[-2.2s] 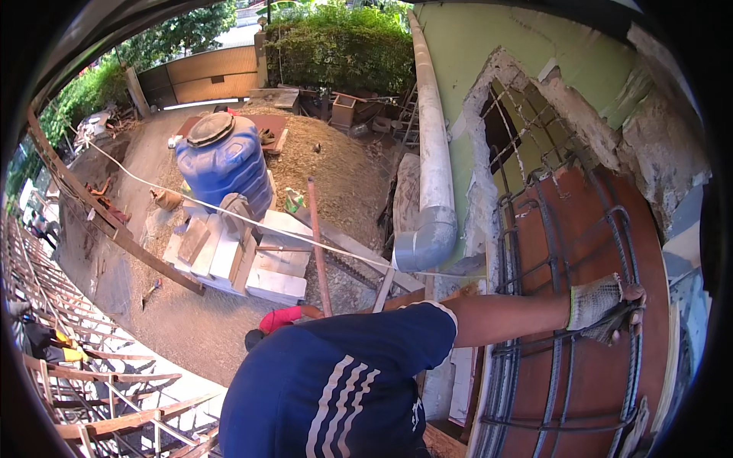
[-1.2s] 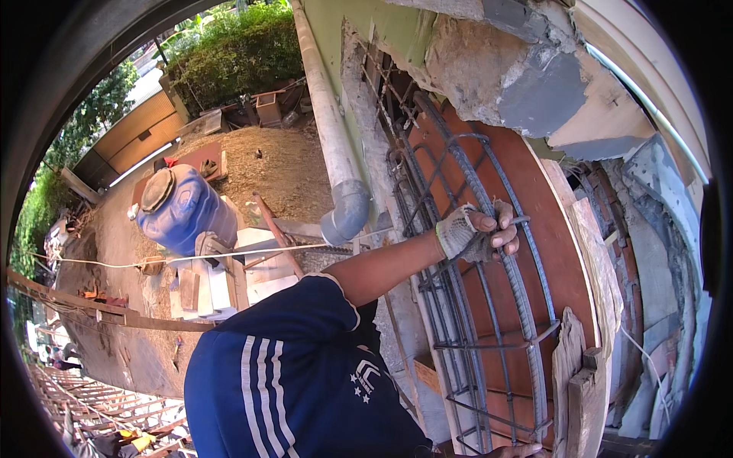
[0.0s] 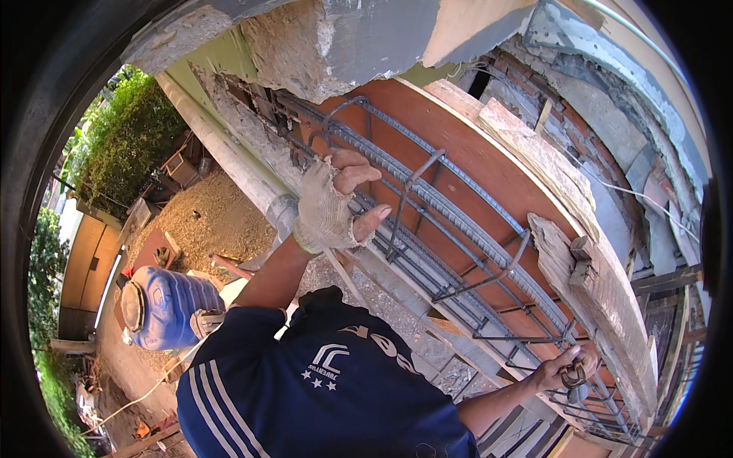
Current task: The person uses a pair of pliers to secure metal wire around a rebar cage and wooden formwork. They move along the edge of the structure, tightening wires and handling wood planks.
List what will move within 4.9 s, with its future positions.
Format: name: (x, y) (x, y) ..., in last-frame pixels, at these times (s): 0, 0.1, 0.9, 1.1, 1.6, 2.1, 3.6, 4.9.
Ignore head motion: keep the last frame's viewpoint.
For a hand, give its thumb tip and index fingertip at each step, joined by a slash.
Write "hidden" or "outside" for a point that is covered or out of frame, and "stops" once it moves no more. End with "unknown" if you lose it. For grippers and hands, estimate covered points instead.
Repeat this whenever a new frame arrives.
pliers with black and orange handles: (574, 377) (573, 380) (421, 357) (449, 372) (482, 362) (501, 279) (452, 228) (522, 351)
left hand: (391, 209)/(381, 167) (404, 203)/(397, 154) (399, 205)/(391, 161) (400, 199)/(390, 157) (406, 199)/(400, 158) (409, 204)/(410, 162) (331, 163)/(334, 128) (401, 165)/(388, 158)
right hand: (579, 345)/(573, 353) (578, 346)/(570, 355) (391, 351)/(409, 352) (416, 358)/(438, 358) (446, 360)/(466, 362) (458, 270)/(474, 278) (461, 238)/(477, 247) (513, 324)/(521, 328)

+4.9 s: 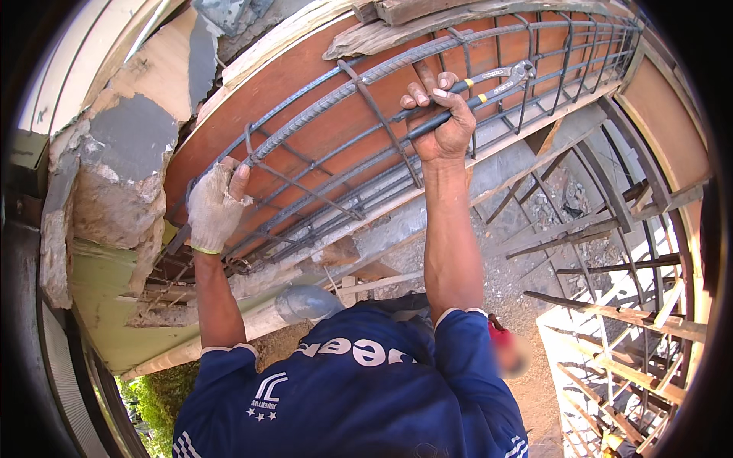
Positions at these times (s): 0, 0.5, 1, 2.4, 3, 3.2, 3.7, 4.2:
pliers with black and orange handles: (472, 92) (461, 96) (429, 197) (377, 149) (379, 200) (382, 208) (390, 215) (382, 205)
left hand: (244, 166)/(242, 178) (247, 170)/(239, 168) (269, 162)/(245, 166) (277, 182)/(243, 182) (281, 182)/(241, 180) (283, 184)/(242, 183) (284, 187)/(242, 185) (270, 185)/(241, 180)
right hand: (437, 95)/(445, 88) (434, 99)/(437, 87) (390, 214)/(394, 203) (389, 200)/(369, 159) (400, 235)/(388, 215) (402, 240)/(391, 224) (405, 233)/(392, 217) (396, 221)/(384, 205)

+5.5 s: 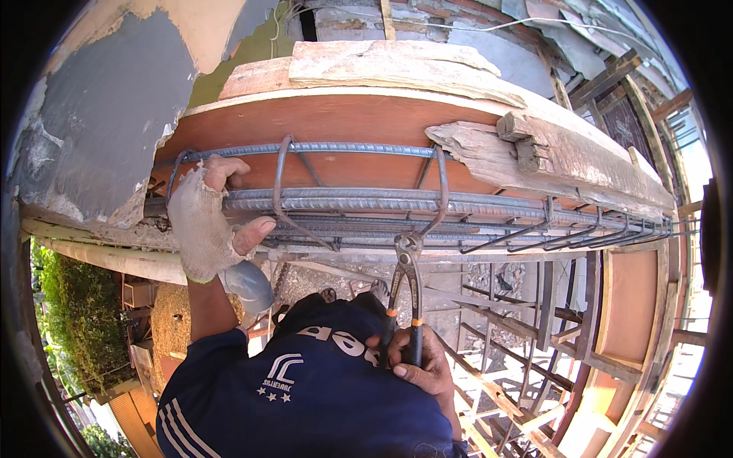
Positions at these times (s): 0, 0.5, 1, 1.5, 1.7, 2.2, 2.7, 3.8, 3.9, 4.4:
pliers with black and orange handles: (404, 307) (456, 311) (568, 305) (587, 288) (588, 291) (577, 288) (580, 294) (535, 367) (525, 364) (551, 322)
left hand: (281, 222)/(245, 171) (408, 226)/(389, 166) (412, 208)/(390, 191) (417, 205)/(404, 189) (418, 206)/(409, 187) (417, 211)/(411, 190) (411, 213)/(406, 184) (409, 195)/(389, 163) (401, 192)/(383, 160) (404, 212)/(400, 181)
right hand: (396, 369)/(396, 343) (437, 357)/(443, 332) (563, 355)/(570, 327) (588, 362)/(586, 308) (589, 372)/(586, 315) (591, 378)/(578, 313) (581, 337)/(600, 298) (508, 389)/(517, 377) (501, 388)/(508, 374) (534, 373)/(545, 351)

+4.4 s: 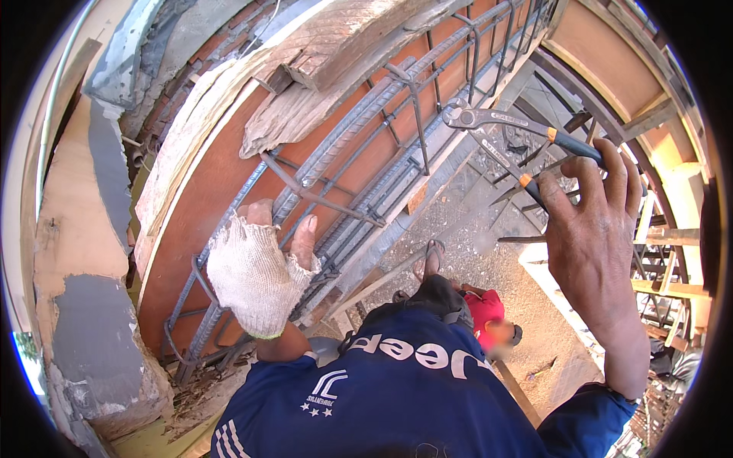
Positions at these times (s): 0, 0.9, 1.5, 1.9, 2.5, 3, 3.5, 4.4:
pliers with black and orange handles: (531, 151) (515, 112) (515, 105) (511, 111) (500, 134) (494, 132) (507, 105) (452, 239)
left hand: (302, 219)/(272, 206) (328, 236)/(278, 205) (312, 232)/(274, 207) (308, 229)/(275, 210) (314, 234)/(272, 215) (320, 235)/(277, 214) (313, 225)/(274, 209) (305, 221)/(279, 215)
right hand: (571, 212)/(555, 183) (580, 170)/(545, 120) (554, 147)/(536, 120) (552, 139)/(531, 112) (544, 180)/(526, 146) (532, 163)/(525, 130) (554, 120)/(534, 88) (454, 275)/(447, 248)

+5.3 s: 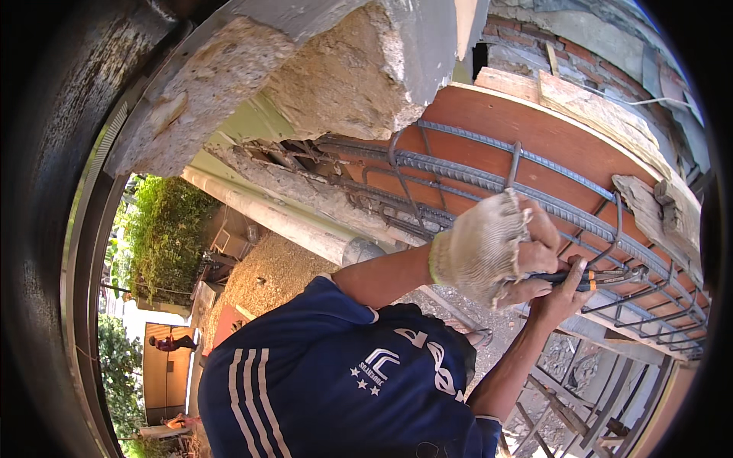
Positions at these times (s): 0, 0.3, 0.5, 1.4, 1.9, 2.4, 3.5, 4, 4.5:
pliers with black and orange handles: (589, 281) (589, 279) (581, 294) (366, 241) (357, 236) (371, 239) (373, 231) (392, 241) (425, 226)
left hand: (540, 280)/(551, 260) (364, 162)/(359, 149) (365, 157)/(363, 140) (387, 154)/(370, 152) (389, 153)/(371, 160) (384, 154)/(369, 153) (386, 149)/(366, 152) stops
right hand: (582, 260)/(580, 261) (581, 259)/(581, 259) (571, 280)/(586, 275) (358, 251)/(348, 228) (346, 239)/(338, 218) (348, 239)/(347, 242) (347, 232)/(354, 236) (370, 278)/(367, 266) (421, 259)/(434, 246)

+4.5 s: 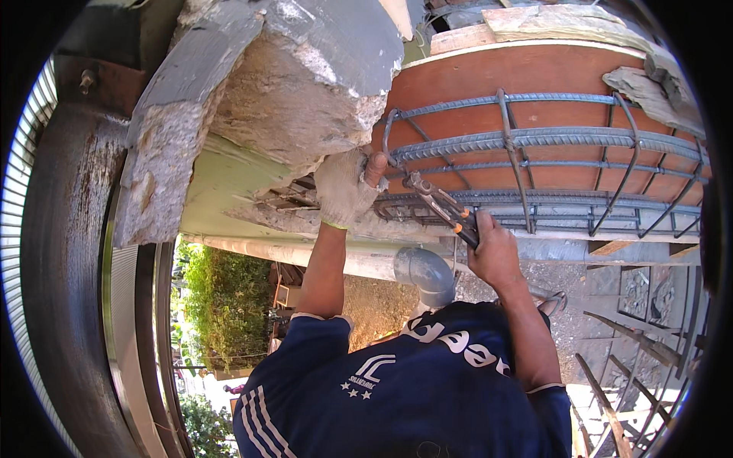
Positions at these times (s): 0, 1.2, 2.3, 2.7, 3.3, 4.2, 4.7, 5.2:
pliers with black and orange handles: (454, 214) (547, 286) (638, 170) (638, 169) (644, 176) (442, 261) (329, 233) (318, 229)
left hand: (386, 158)/(368, 171) (371, 151)/(365, 159) (477, 127)/(464, 142) (482, 129)/(465, 145) (373, 195)/(361, 190) (308, 172)/(314, 162) (301, 180)/(306, 170) (319, 226)/(310, 215)
right hand: (462, 247)/(469, 229) (535, 326)/(538, 305) (607, 172)/(613, 185) (607, 175)/(614, 187) (616, 168)/(617, 183) (441, 292)/(436, 265) (334, 253)/(324, 212) (318, 251)/(312, 209)

